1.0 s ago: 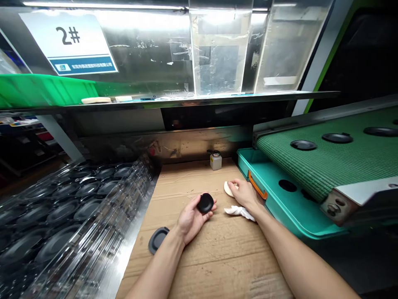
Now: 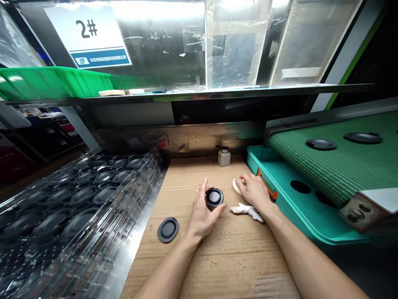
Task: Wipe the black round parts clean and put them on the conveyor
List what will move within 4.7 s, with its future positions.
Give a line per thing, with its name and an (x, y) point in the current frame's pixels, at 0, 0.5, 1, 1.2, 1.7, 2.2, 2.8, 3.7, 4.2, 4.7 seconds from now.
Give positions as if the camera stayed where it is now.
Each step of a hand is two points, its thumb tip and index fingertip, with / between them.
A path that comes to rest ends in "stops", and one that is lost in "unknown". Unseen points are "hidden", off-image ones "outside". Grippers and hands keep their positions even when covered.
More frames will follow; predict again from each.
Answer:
black round plastic cap: (214, 198) (207, 195) (210, 197) (207, 196) (209, 196) (205, 194) (207, 196) (210, 192) (216, 196) (198, 190)
white wiping cloth: (248, 211) (220, 203) (213, 191) (211, 189) (209, 185) (202, 198) (208, 190) (229, 203) (230, 194) (226, 203)
left hand: (222, 202)/(206, 179) (202, 188)/(208, 183) (204, 190)/(211, 186) (205, 190)/(212, 188) (205, 190)/(212, 187) (203, 190)/(209, 187) (204, 191)/(210, 189) (219, 201)/(199, 176) (221, 203)/(211, 183) (194, 185)/(199, 186)
right hand: (238, 181)/(240, 182) (216, 194)/(216, 194) (211, 196)/(211, 200) (208, 196)/(208, 199) (213, 190)/(212, 194) (208, 196)/(207, 199) (210, 196)/(210, 200) (225, 187)/(226, 192) (227, 179)/(226, 184) (219, 191)/(218, 196)

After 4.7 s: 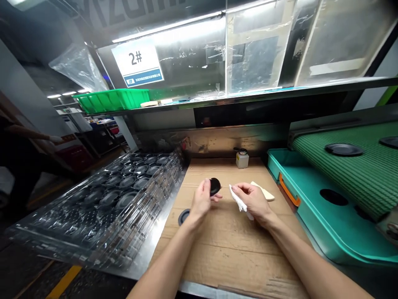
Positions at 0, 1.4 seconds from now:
black round plastic cap: (214, 186) (190, 218)
white wiping cloth: (240, 202) (240, 220)
left hand: (210, 181)/(215, 183) (195, 225)/(190, 211)
right hand: (233, 189)/(232, 194) (249, 191)/(252, 189)

